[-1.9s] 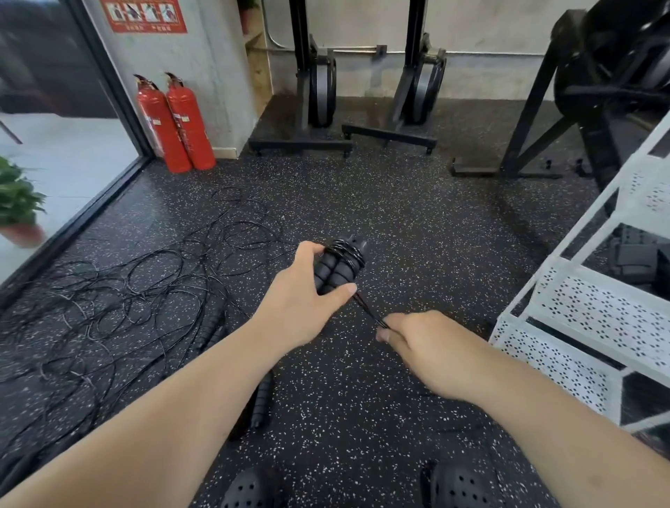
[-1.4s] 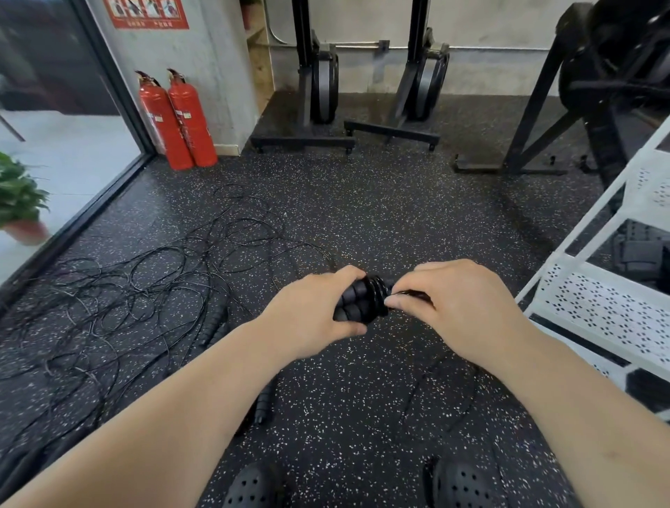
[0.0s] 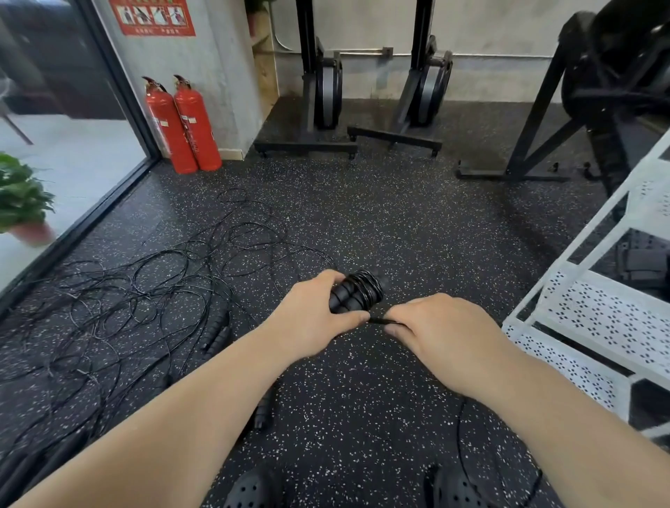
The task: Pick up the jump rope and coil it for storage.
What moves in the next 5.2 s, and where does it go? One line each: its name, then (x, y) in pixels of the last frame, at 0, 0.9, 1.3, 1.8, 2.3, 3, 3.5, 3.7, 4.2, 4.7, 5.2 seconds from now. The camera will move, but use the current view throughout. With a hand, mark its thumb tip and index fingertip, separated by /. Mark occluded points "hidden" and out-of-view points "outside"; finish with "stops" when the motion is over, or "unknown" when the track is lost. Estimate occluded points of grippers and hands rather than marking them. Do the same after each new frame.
black jump rope with foam handles: (354, 293) (425, 361) (397, 293) (351, 288) (413, 344) (365, 268) (378, 330) (402, 340) (392, 346) (370, 322) (426, 348)
left hand: (367, 315)/(348, 280) (410, 397)/(409, 321) (395, 333)/(386, 274) (354, 314)/(345, 268) (390, 363)/(415, 312) (360, 289)/(350, 255) (371, 353)/(376, 314) (384, 360)/(399, 309) (387, 355)/(375, 330) (374, 309)/(352, 306) (397, 359)/(411, 321)
right hand: (385, 320)/(394, 329) (414, 313)/(427, 318) (409, 309)/(418, 334) (382, 315)/(407, 328) (418, 318)/(439, 310) (385, 321)/(396, 335) (383, 310)/(392, 307) (403, 310)/(417, 306) (397, 314)/(420, 317) (387, 320)/(388, 317) (417, 283)/(422, 284)

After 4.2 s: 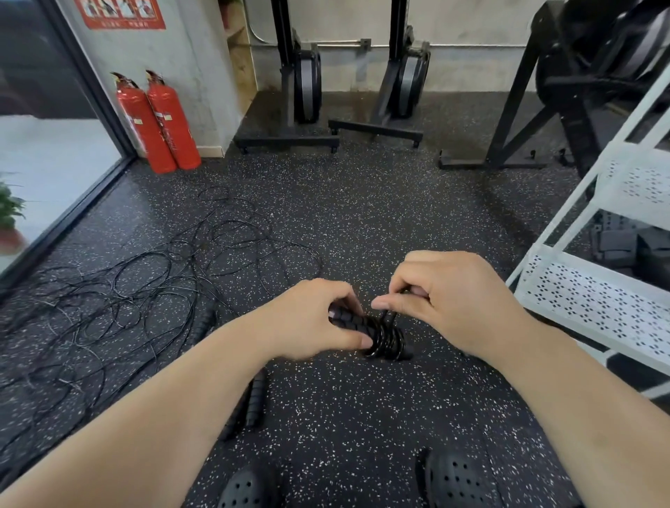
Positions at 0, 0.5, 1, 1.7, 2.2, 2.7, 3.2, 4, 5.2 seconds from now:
black jump rope with foam handles: (374, 334) (353, 311) (408, 334) (390, 274) (371, 284) (348, 255) (358, 243) (365, 250) (351, 265)
left hand: (370, 343)/(358, 319) (357, 299)/(335, 298) (379, 346)/(392, 309) (358, 271)/(371, 219) (360, 247)/(381, 239) (336, 229)/(352, 239) (355, 245)/(351, 220) (364, 256)/(356, 222) (333, 225)/(357, 235)
right hand: (377, 301)/(400, 303) (367, 309)/(368, 306) (396, 271)/(402, 272) (403, 229)/(412, 223) (367, 241)/(382, 238) (381, 241)/(395, 227) (380, 244)/(383, 219) (385, 238)/(391, 223) (378, 240)/(387, 224)

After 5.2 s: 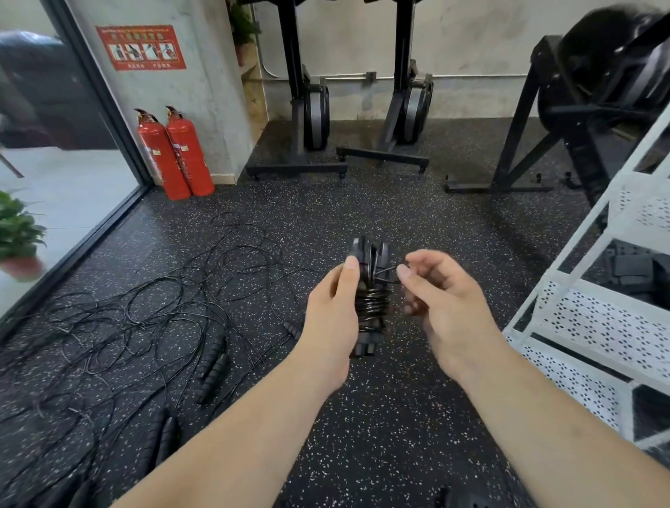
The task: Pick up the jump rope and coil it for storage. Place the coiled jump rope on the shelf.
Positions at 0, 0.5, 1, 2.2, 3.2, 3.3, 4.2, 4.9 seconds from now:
black jump rope with foam handles: (370, 297) (468, 296) outside hidden outside outside hidden hidden
left hand: (351, 258)/(375, 267) (459, 286)/(442, 242) outside outside outside outside outside (448, 247)/(428, 108)
right hand: (396, 273)/(405, 257) (476, 269)/(444, 258) outside/(637, 265) unknown

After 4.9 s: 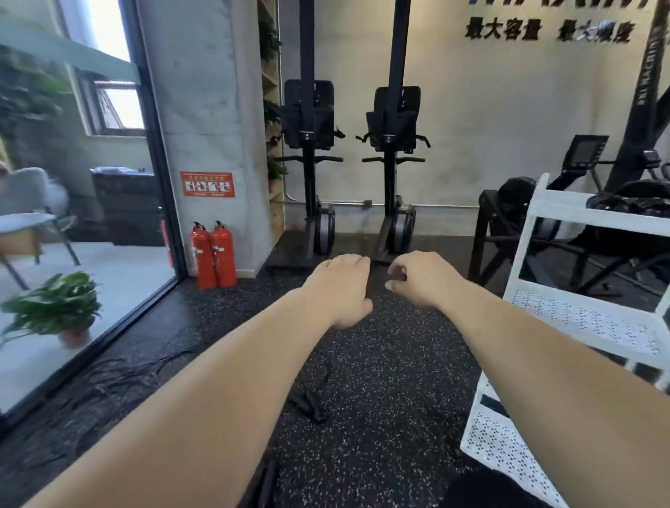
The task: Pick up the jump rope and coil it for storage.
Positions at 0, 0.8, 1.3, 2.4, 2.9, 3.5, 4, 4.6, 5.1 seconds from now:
black jump rope with foam handles: (309, 405) (309, 405) (309, 405) (301, 405) (304, 380) (358, 292) (346, 333) (347, 352) (332, 339)
left hand: (370, 298)/(365, 254) (301, 408)/(301, 368) (281, 415)/(281, 383) (276, 431)/(280, 408) (286, 413)/(286, 397) (330, 317)/(325, 307) (345, 328)/(353, 328) (337, 350)/(349, 346) (338, 340)/(335, 334)
right hand: (383, 284)/(390, 273) (318, 393)/(321, 379) (304, 405)/(310, 393) (297, 429)/(297, 424) (306, 389)/(303, 390) (359, 305)/(354, 301) (361, 368)/(344, 342) (358, 368)/(363, 343) (339, 361)/(337, 340)

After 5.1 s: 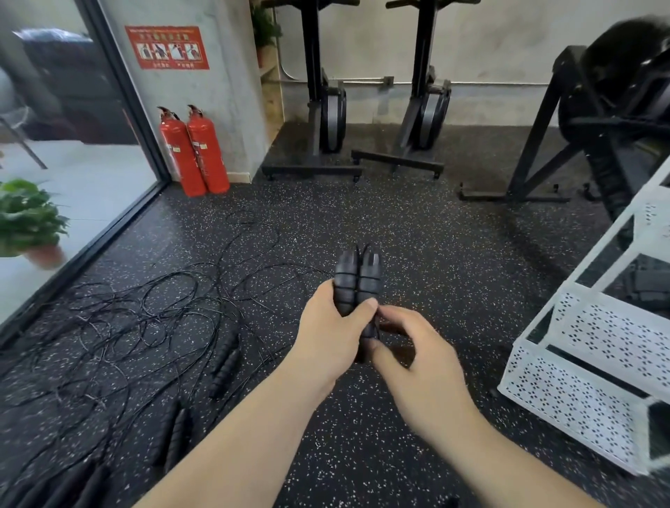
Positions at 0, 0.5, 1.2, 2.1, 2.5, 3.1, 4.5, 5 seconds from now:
black jump rope with foam handles: (358, 293) (384, 346) (372, 319) (363, 319) (313, 295) (373, 334) (342, 313) (350, 314)
left hand: (369, 298)/(363, 285) (380, 374)/(392, 328) (367, 335)/(368, 290) (378, 346)/(394, 313) (337, 309)/(333, 293) (394, 352)/(406, 326) (356, 329)/(360, 305) (367, 332)/(372, 304)
right hand: (373, 340)/(370, 306) (401, 325)/(389, 320) (423, 304)/(403, 291) (392, 322)/(389, 338) (439, 287)/(432, 311) (393, 322)/(390, 338) (428, 317)/(431, 337) (417, 322)/(423, 345)

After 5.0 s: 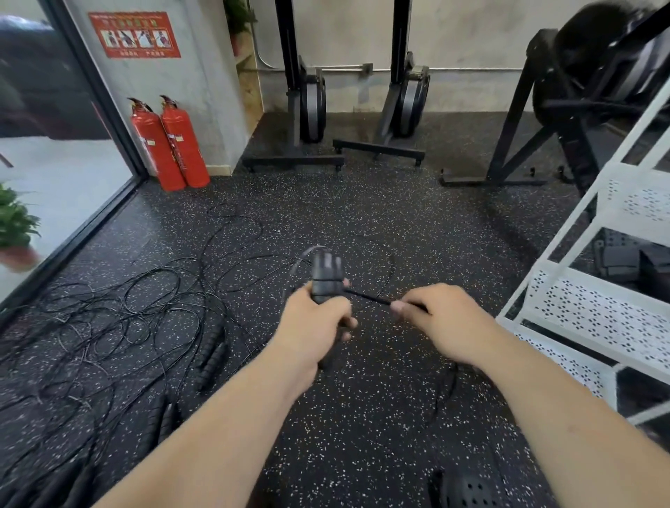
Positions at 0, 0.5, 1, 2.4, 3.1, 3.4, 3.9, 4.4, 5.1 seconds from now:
black jump rope with foam handles: (328, 296) (352, 305) (358, 309) (341, 304) (330, 282) (328, 294) (302, 302) (368, 311) (389, 327)
left hand: (345, 313)/(349, 286) (362, 333)/(369, 309) (369, 336)/(375, 313) (336, 324)/(343, 272) (359, 289)/(347, 278) (361, 262)/(350, 269) (311, 275)/(328, 276) (361, 329)/(356, 254) (368, 352)/(370, 300)
right hand: (393, 301)/(400, 323) (388, 307)/(393, 324) (387, 310)/(388, 322) (405, 308)/(407, 297) (392, 269)/(382, 290) (360, 289)/(359, 300) (319, 331)/(321, 289) (384, 298)/(372, 304) (394, 293)/(381, 328)

